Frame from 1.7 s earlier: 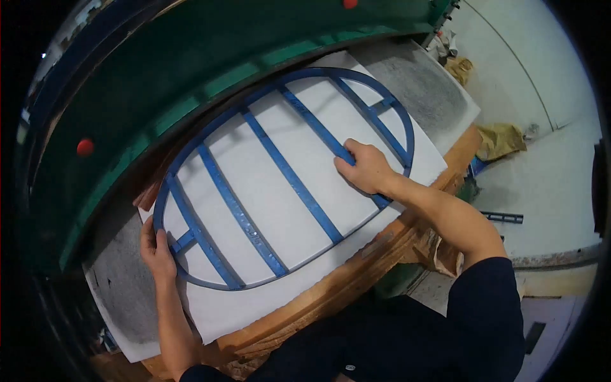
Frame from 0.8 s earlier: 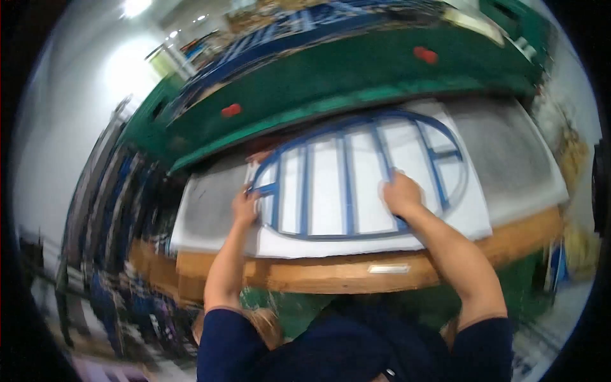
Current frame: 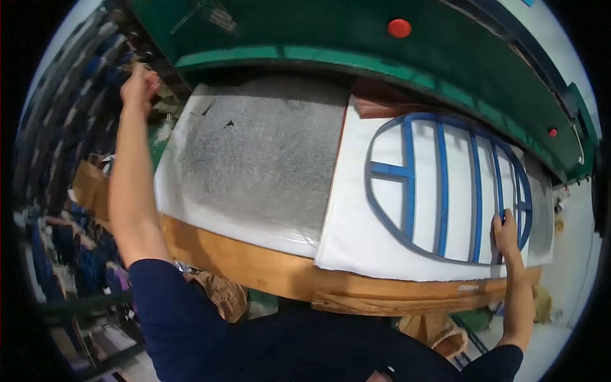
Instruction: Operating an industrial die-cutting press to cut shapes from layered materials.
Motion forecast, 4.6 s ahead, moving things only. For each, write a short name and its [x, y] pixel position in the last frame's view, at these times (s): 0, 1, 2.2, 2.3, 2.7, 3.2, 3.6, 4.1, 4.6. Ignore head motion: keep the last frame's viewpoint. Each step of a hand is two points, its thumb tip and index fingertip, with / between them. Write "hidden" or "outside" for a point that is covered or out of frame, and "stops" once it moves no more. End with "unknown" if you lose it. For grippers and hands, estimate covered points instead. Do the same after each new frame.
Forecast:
large blue oval cutting die: [456, 186] [448, 197] [454, 189] [462, 190] [459, 190] [459, 190] [471, 172] [469, 141] [474, 140]
wooden sliding press table: [382, 291] [382, 291] [382, 291] [382, 291] [417, 266] [407, 282] [425, 227] [427, 181] [429, 166]
left hand: [145, 61]/[151, 69] [139, 63]/[130, 66] [329, 157]/[318, 142] [339, 162]/[325, 146] [379, 279]/[379, 273] [379, 292]/[376, 293] [393, 232]/[383, 244] [397, 176]/[389, 179] [393, 152]/[388, 158]
right hand: [499, 215]/[504, 215] [492, 216]/[498, 213] [485, 212]/[484, 207] [488, 211]/[491, 205] [502, 283]/[503, 282] [493, 290]/[488, 290] [502, 247]/[498, 247] [499, 200]/[497, 203] [497, 185]/[496, 186]

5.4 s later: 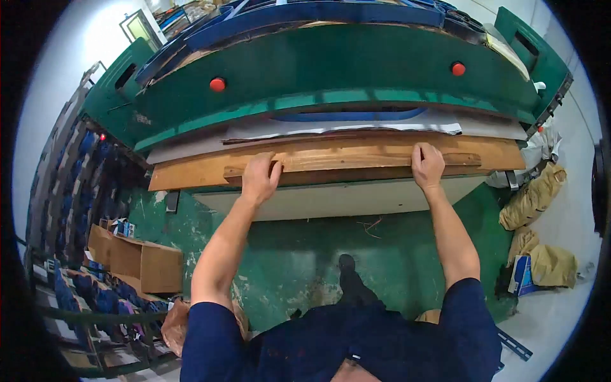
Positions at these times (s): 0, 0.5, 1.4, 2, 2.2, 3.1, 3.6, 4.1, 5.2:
left hand: [278, 164]/[273, 155] [224, 87]/[221, 95] [239, 100]/[236, 106] [240, 101]/[237, 107] [239, 99]/[236, 104] [232, 92]/[228, 98] [228, 88]/[227, 88] [224, 91]/[224, 92] [230, 92]/[226, 99]
right hand: [417, 147]/[417, 148] [463, 69]/[460, 74] [456, 83]/[457, 89] [456, 84]/[456, 90] [457, 82]/[456, 89] [462, 77]/[460, 84] [464, 75]/[462, 81] [462, 74]/[463, 81] [457, 78]/[458, 84]

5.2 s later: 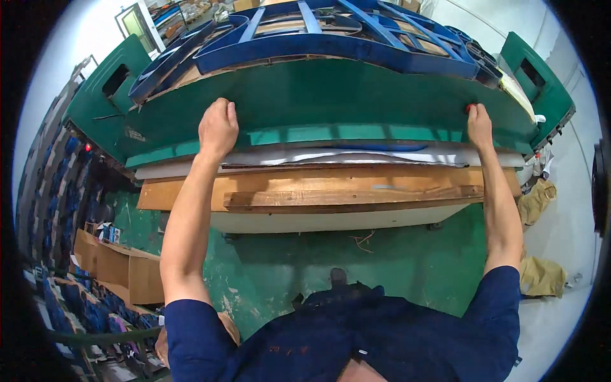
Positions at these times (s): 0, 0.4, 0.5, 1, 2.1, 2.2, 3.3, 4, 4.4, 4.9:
large blue oval cutting die: [372, 148] [372, 148] [372, 148] [372, 148] [352, 183] [350, 185] [356, 235] [354, 233] [356, 234] [358, 230]
wooden sliding press table: [351, 188] [351, 188] [351, 188] [349, 190] [356, 228] [355, 231] [345, 321] [253, 299] stops
left hand: [232, 105]/[227, 112] [235, 119]/[232, 120] [237, 127]/[234, 129] [269, 189]/[266, 192] [270, 242]/[267, 246] [269, 248]/[266, 251] [269, 337]/[266, 335] [271, 284]/[264, 278] [263, 282]/[257, 277] [265, 284]/[260, 277]
right hand: [472, 105]/[472, 111] [468, 115]/[467, 121] [468, 123]/[466, 130] [437, 179]/[437, 181] [445, 224]/[448, 231] [445, 228]/[448, 236] [452, 304]/[454, 313] [416, 251]/[426, 233] [421, 245]/[424, 236] [423, 242]/[427, 233]

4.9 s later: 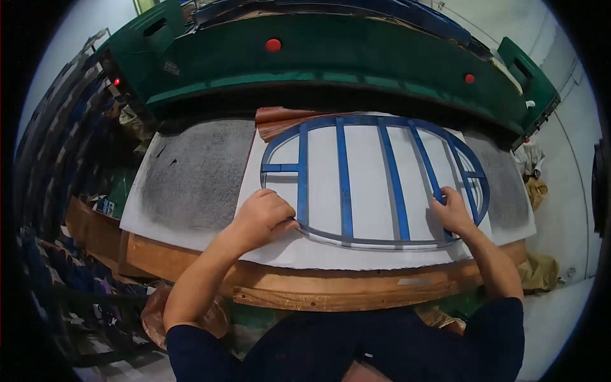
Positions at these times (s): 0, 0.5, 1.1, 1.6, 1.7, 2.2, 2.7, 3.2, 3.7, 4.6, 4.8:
large blue oval cutting die: [382, 180] [369, 181] [240, 100] [138, 92] [130, 96] [112, 117] [106, 131] [101, 137] [105, 107] [168, 43] [171, 39]
left hand: [292, 226]/[288, 217] [274, 268]/[269, 261] [151, 231]/[145, 225] [98, 180]/[90, 177] [96, 187]/[85, 182] [82, 151]/[85, 126] [93, 146]/[98, 148] [99, 147]/[103, 151] [106, 112]/[108, 117] [166, 43]/[166, 48] [170, 37]/[170, 42]
right hand: [434, 202]/[436, 197] [436, 211]/[439, 207] [439, 133]/[431, 147] [247, 126]/[261, 151] [211, 133]/[229, 153] [116, 131]/[125, 135] [114, 144]/[115, 141] [112, 156]/[115, 151] [118, 119]/[121, 116] [182, 51]/[187, 48] [187, 43]/[190, 40]

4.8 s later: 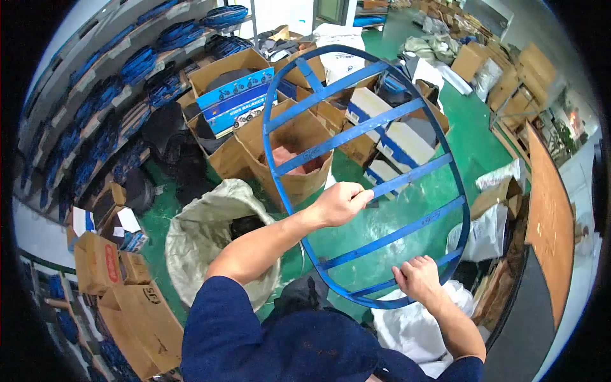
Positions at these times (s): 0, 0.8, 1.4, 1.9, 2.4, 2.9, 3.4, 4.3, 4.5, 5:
large blue oval cutting die: [368, 174] [359, 19] [306, 12] [278, 30] [253, 34] [228, 45] [225, 49] [208, 53] [207, 53] [203, 59]
narrow blue oblong cutting die: hidden hidden [199, 69] [199, 69] [199, 69] [196, 69] [197, 82] [188, 74] stops
left hand: [372, 194]/[360, 207] [355, 45]/[348, 53] [291, 37]/[284, 30] [258, 46]/[251, 45] [225, 52]/[218, 52] [202, 72]/[199, 79] [198, 87]/[199, 88] [181, 72]/[183, 73] [182, 69]/[183, 71] [180, 67]/[180, 68]
right hand: [395, 271]/[407, 276] [373, 70]/[382, 67] [311, 41]/[315, 40] [287, 39]/[289, 38] [264, 41]/[263, 40] [242, 46]/[242, 45] [236, 46]/[236, 45] [217, 57]/[217, 57] [214, 62]/[212, 62] [203, 68]/[202, 68]

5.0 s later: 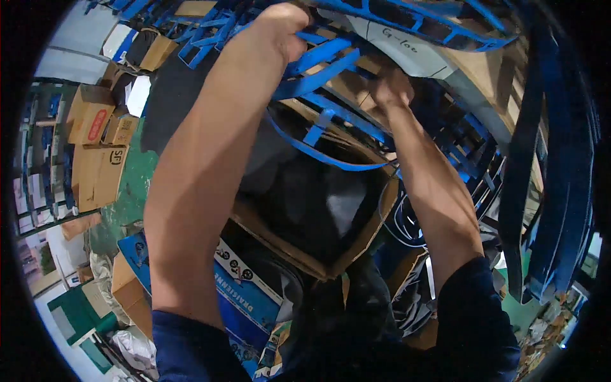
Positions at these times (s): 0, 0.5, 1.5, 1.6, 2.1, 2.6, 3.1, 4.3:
narrow blue oblong cutting die: [310, 59] [326, 68] [336, 72] [334, 71] [356, 76] [347, 87] [344, 93] hidden
left hand: [302, 20]/[311, 16] [331, 43]/[334, 39] [347, 60]/[349, 54] [342, 65]/[342, 59] [354, 85]/[351, 82] [343, 101]/[343, 102] [341, 114]/[339, 117] [307, 341]/[311, 338]
right hand: [367, 85]/[378, 75] [352, 89]/[363, 85] [376, 73]/[379, 66] [390, 70]/[394, 61] [378, 54]/[379, 35] [377, 61]/[382, 43] [371, 76]/[375, 60] [350, 321]/[349, 309]

